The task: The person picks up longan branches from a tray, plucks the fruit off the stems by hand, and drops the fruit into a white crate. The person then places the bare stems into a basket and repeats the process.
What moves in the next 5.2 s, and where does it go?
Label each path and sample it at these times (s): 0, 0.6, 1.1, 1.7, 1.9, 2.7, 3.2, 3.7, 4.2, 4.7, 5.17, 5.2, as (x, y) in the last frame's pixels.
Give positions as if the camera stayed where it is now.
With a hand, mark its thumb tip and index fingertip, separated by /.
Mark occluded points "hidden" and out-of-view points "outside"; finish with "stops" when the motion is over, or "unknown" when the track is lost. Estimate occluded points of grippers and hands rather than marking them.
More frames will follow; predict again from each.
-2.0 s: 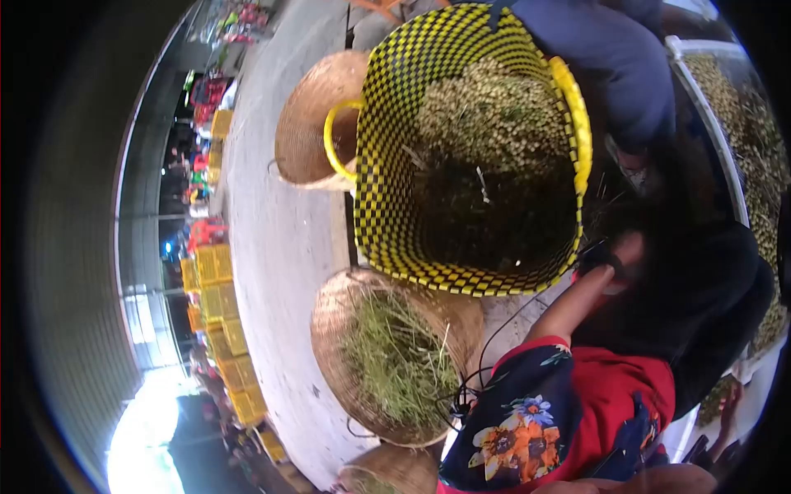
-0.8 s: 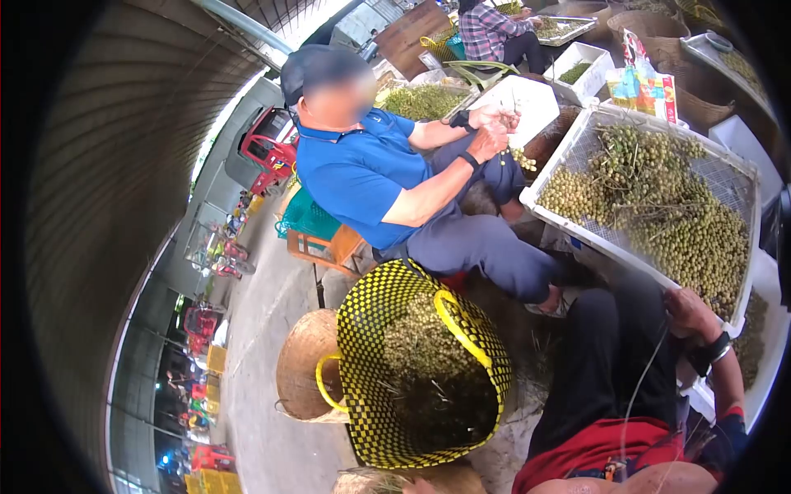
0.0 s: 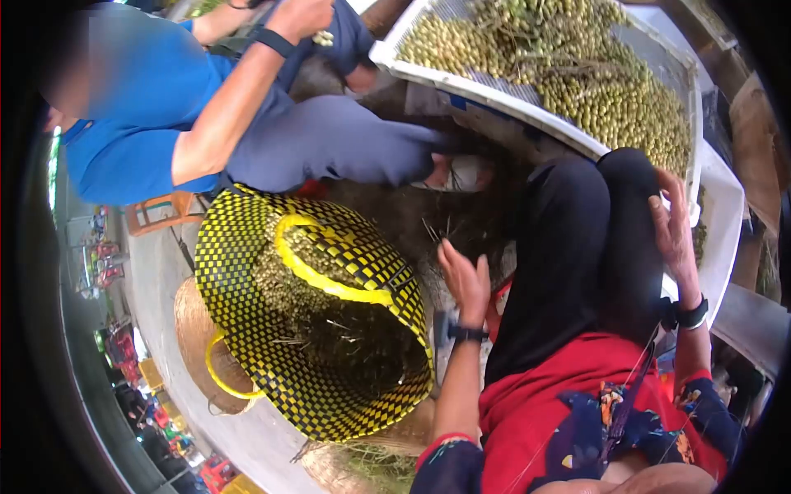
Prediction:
bundle of bare stems with leaves: hidden (468, 246) (477, 242) (480, 200) (482, 205) (480, 224) (488, 222) (497, 218) (478, 223) (484, 214) (494, 195) (493, 191)
left hand: (480, 263)/(446, 249) (463, 256)/(442, 250) (478, 254)/(467, 243) (463, 188)/(445, 174) (476, 197)/(463, 177) (487, 234)/(450, 198) (496, 227)/(456, 197) (481, 224)/(457, 209) (473, 217)/(460, 208) (489, 250)/(471, 244) (497, 253)/(484, 225) (494, 255)/(482, 225)
right hand: (659, 196)/(662, 169) (675, 192)/(675, 171) (675, 197)/(674, 174) unknown

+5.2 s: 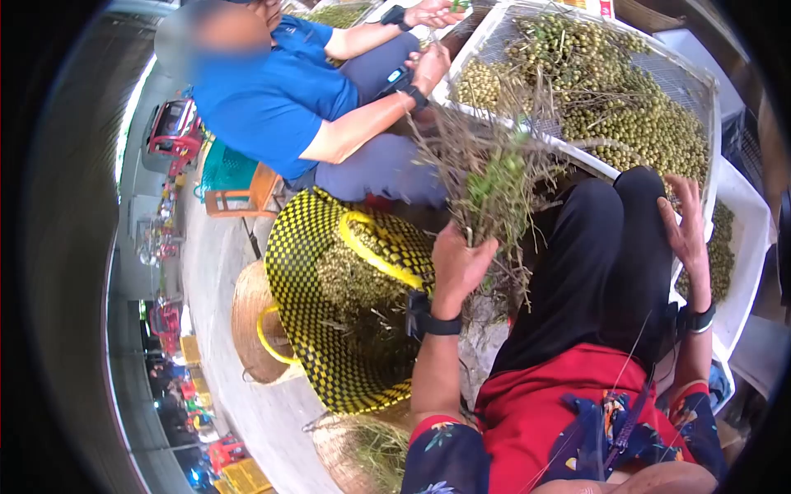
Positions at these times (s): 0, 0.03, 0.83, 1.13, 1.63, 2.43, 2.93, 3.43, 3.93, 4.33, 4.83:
bundle of bare stems with leaves: (492, 198) (487, 193) (228, 464) outside hidden hidden hidden hidden hidden hidden hidden
longan branch with fruit: hidden hidden hidden hidden hidden hidden hidden (581, 83) (596, 74) (622, 78) (633, 83)
left hand: (490, 240)/(482, 218) (484, 237)/(477, 215) (253, 472)/(252, 457) outside (402, 394)/(396, 389) (627, 116)/(625, 120) (603, 103)/(609, 110) (595, 86)/(601, 95) (590, 65)/(598, 75) (635, 93)/(630, 93) (636, 93)/(636, 93)
right hand: (666, 197)/(670, 176) (665, 194)/(668, 172) (557, 170)/(556, 164) (554, 169)/(553, 163) (633, 205)/(630, 187) (610, 118)/(608, 94) (607, 106)/(611, 99) (634, 99)/(627, 90) (659, 99)/(660, 86) (634, 103)/(638, 94) (647, 117)/(645, 104)

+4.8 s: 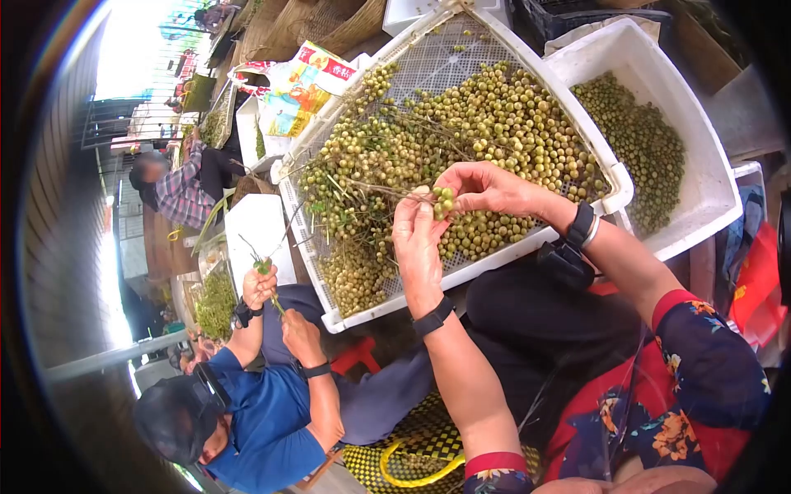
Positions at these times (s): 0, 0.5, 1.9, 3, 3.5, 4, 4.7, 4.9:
longan branch with fruit: (408, 194) (407, 210) (414, 209) (418, 208) (418, 205) (410, 209) (424, 207) (423, 209)
left hand: (421, 199)/(422, 191) (403, 208)/(409, 199) (423, 199)/(429, 199) (416, 198)/(422, 196) (431, 198)/(435, 193) (411, 197)/(416, 195) (440, 197)/(438, 192) (444, 196)/(444, 195)
right hand: (456, 209)/(440, 193) (459, 171)/(452, 175) (463, 163)/(457, 170) (468, 168)/(467, 182) (460, 213)/(456, 209) (466, 194)/(467, 197) (621, 143)/(618, 126) (625, 147)/(623, 134)

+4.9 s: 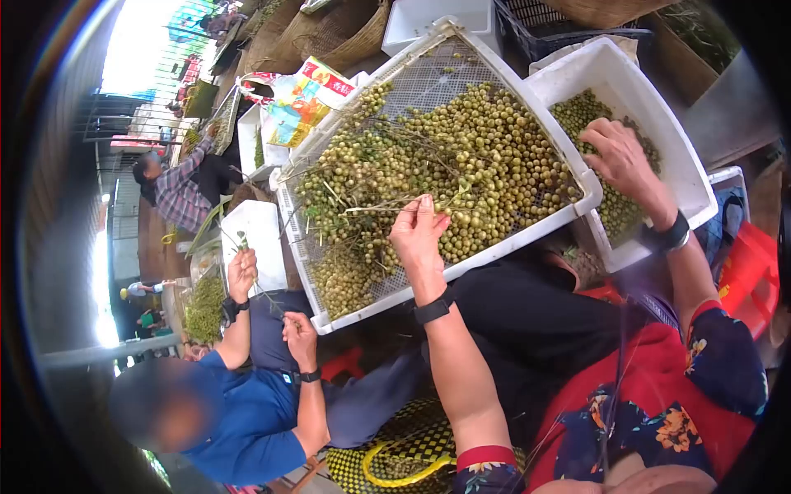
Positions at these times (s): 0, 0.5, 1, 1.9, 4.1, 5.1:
longan branch with fruit: (408, 209) (402, 207) (410, 201) (409, 204) (412, 205) (434, 202)
left hand: (426, 197)/(427, 197) (420, 198)/(424, 199) (422, 194)/(427, 200) (415, 196)/(421, 200) (435, 215)/(431, 200) (436, 201)/(439, 196)
right hand: (591, 152)/(589, 141) (436, 225)/(435, 206) (443, 207)/(438, 202) (444, 192)/(441, 186) (518, 196)/(497, 205) (624, 157)/(609, 153)

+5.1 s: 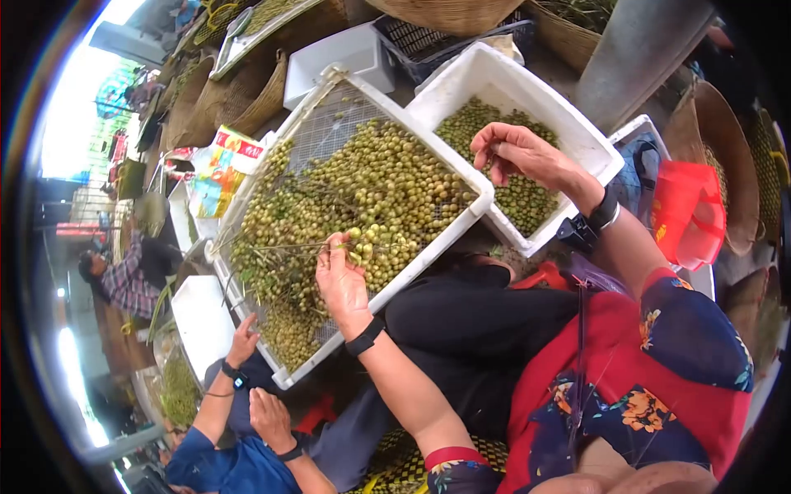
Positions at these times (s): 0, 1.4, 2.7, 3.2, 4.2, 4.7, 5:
longan branch with fruit: (334, 242) (316, 249) (320, 240) (327, 229) (314, 241) (317, 240) (322, 236)
left hand: (335, 241)/(337, 236) (312, 243)/(322, 240) (324, 231)/(331, 230) (340, 225)/(347, 224) (315, 235)/(319, 232) (322, 232)/(329, 230) (338, 225)/(338, 221)
right hand: (491, 150)/(476, 151) (366, 219)/(359, 214) (359, 211)/(364, 226) (350, 223)/(358, 226) (354, 219)/(364, 237) (370, 211)/(377, 231) (360, 218)/(369, 223)

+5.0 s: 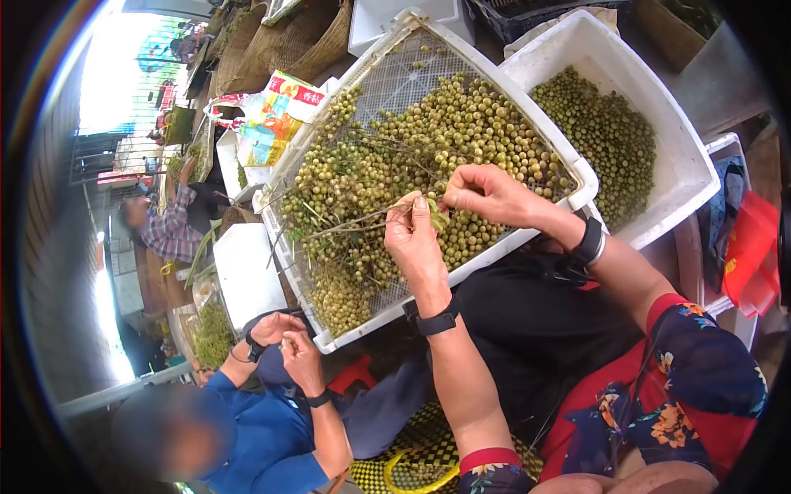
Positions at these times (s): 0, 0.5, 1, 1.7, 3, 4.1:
longan branch with fruit: (398, 210) (420, 203) (412, 203) (411, 207) (388, 210) (383, 226)
left hand: (418, 198)/(418, 193) (432, 197)/(434, 194) (423, 198)/(428, 194) (416, 202)/(421, 199) (392, 204)/(398, 201) (372, 216)/(379, 211)
right hand: (448, 196)/(457, 202) (456, 208)/(469, 204) (585, 127)/(581, 114) (460, 182)/(448, 183) (459, 183)/(446, 181) (450, 198)/(445, 207)

